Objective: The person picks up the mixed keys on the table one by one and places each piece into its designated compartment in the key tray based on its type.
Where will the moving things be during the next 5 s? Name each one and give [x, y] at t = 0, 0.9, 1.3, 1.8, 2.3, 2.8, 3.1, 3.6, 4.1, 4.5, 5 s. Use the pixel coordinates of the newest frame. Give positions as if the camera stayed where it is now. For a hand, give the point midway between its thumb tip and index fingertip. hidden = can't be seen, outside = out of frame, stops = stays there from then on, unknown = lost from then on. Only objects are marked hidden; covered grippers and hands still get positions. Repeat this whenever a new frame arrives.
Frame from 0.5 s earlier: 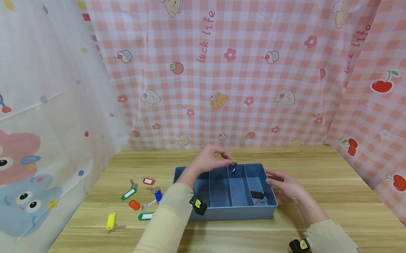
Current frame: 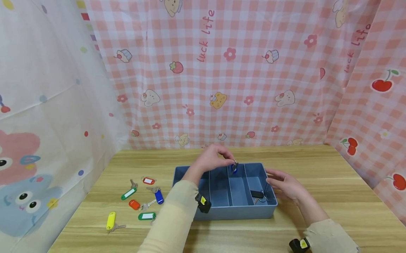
key with blue tag: [234, 168] [236, 183] stops
left hand: [232, 160] [235, 159] [236, 158] [239, 159] [236, 165] [231, 167] [226, 167] [210, 168] [191, 167] [179, 167] [169, 166]

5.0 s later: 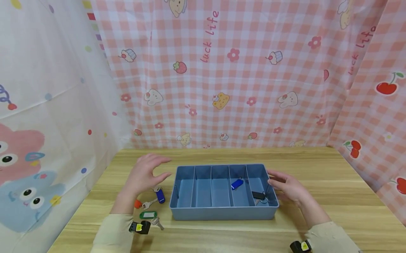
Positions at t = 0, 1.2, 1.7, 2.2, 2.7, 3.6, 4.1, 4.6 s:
key with blue tag: [160, 195] [160, 195] [160, 195] [160, 195] [161, 195] [161, 195] [161, 191] [165, 184]
left hand: [171, 165] [163, 178] [164, 182] [163, 185] [162, 186] [162, 185] [163, 180] [163, 176]

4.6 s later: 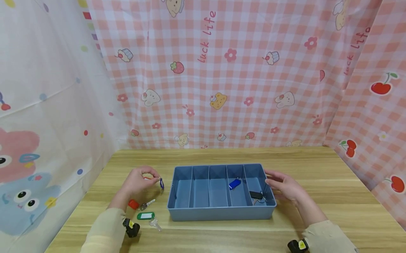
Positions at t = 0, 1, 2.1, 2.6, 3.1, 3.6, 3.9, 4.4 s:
key with blue tag: [162, 184] [168, 172] [190, 171] [204, 172] [216, 174] [229, 176] [234, 179] [239, 181]
left hand: [161, 176] [165, 163] [187, 162] [201, 162] [214, 163] [226, 166] [232, 168] [237, 169]

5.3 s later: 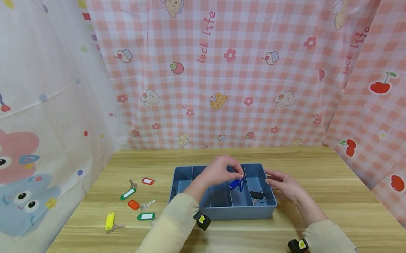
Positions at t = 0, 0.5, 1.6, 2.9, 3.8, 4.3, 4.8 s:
key with blue tag: [242, 185] [239, 198] stops
left hand: [240, 174] [241, 170] [219, 173] [172, 172] [145, 179] [140, 189] [141, 199]

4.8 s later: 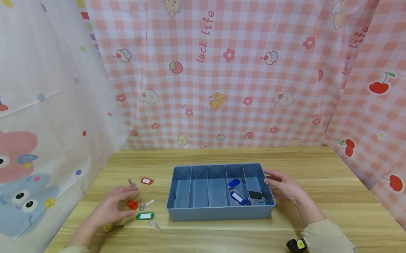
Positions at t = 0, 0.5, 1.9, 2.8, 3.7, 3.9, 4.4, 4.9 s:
key with orange-red tag: [134, 205] [134, 205] [136, 205] [143, 202] [149, 194] [150, 194] [157, 188] [169, 179]
left hand: [140, 199] [141, 203] [143, 203] [145, 194] [149, 186] [151, 185] [157, 180] [169, 171]

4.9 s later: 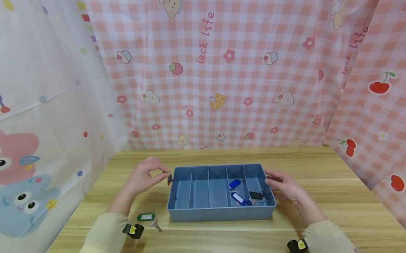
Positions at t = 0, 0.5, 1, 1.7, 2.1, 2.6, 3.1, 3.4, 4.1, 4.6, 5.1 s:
key with orange-red tag: [169, 180] [184, 175] [201, 171] [214, 168] [217, 170] [218, 173] [219, 175] [216, 190] stops
left hand: [170, 172] [186, 167] [202, 163] [214, 159] [218, 161] [219, 164] [219, 166] [219, 165] [219, 163] [215, 163] [209, 164]

